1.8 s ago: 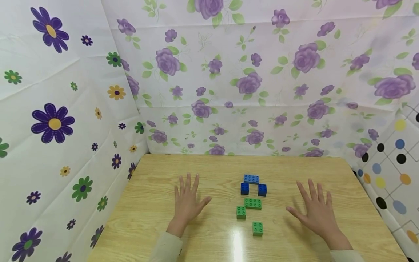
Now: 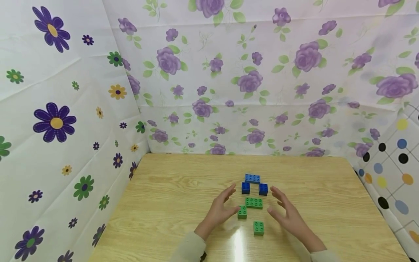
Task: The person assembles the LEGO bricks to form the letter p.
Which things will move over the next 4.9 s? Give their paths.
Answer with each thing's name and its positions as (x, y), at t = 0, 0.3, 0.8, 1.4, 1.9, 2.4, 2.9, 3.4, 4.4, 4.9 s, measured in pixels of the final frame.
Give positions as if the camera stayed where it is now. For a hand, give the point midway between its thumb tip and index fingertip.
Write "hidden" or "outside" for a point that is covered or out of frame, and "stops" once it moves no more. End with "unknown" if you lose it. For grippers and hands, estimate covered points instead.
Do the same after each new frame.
small green square brick: (242, 212) (242, 212) (242, 212) (242, 212) (242, 212) (242, 211) (242, 211) (243, 211) (242, 208) (251, 207)
small green square brick: (259, 228) (259, 228) (259, 228) (259, 228) (259, 228) (259, 228) (257, 220) (256, 217) stops
left hand: (234, 194) (237, 196) (239, 201) (239, 206) (239, 208) (239, 208) (239, 208) (239, 208) (239, 205) (246, 203)
right hand: (266, 194) (262, 200) (256, 212) (257, 221) (257, 223) (257, 222) (256, 215) (254, 213) stops

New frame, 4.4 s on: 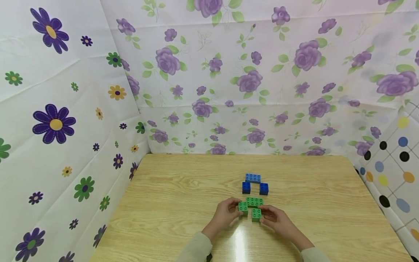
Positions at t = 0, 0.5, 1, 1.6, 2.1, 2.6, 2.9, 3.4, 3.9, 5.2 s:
small green square brick: (243, 208) (251, 207) (255, 209) stops
left hand: (240, 205) (247, 203) (252, 206) stops
right hand: (255, 210) (255, 210) (255, 210) (255, 210) (255, 210) (255, 211) (255, 211) (255, 210) (261, 205) (252, 199)

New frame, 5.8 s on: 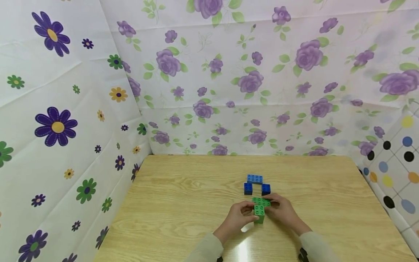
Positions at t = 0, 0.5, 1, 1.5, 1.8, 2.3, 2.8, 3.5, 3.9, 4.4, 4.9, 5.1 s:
right hand: (259, 200) (264, 198) (265, 197) (266, 200) (266, 203) (263, 208) stops

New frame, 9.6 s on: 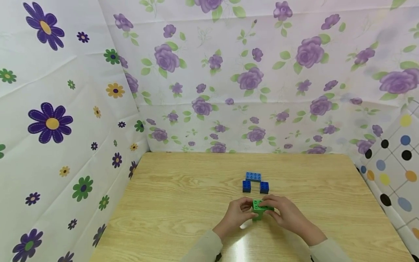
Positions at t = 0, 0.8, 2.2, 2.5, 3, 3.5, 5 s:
small dark blue square brick: (247, 186) (247, 186) (247, 186) (247, 186) (247, 186) (247, 186) (260, 184)
right hand: (259, 206) (258, 207) (249, 178) (245, 179) (242, 182) (242, 183) (256, 179)

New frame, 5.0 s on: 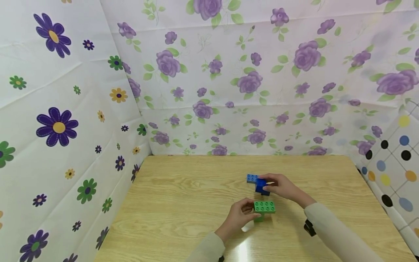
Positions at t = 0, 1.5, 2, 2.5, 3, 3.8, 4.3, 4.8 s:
small dark blue square brick: (261, 186) (261, 202) stops
right hand: (257, 181) (258, 197) (257, 198) (257, 202) (257, 203) (258, 203) (264, 189) (266, 180)

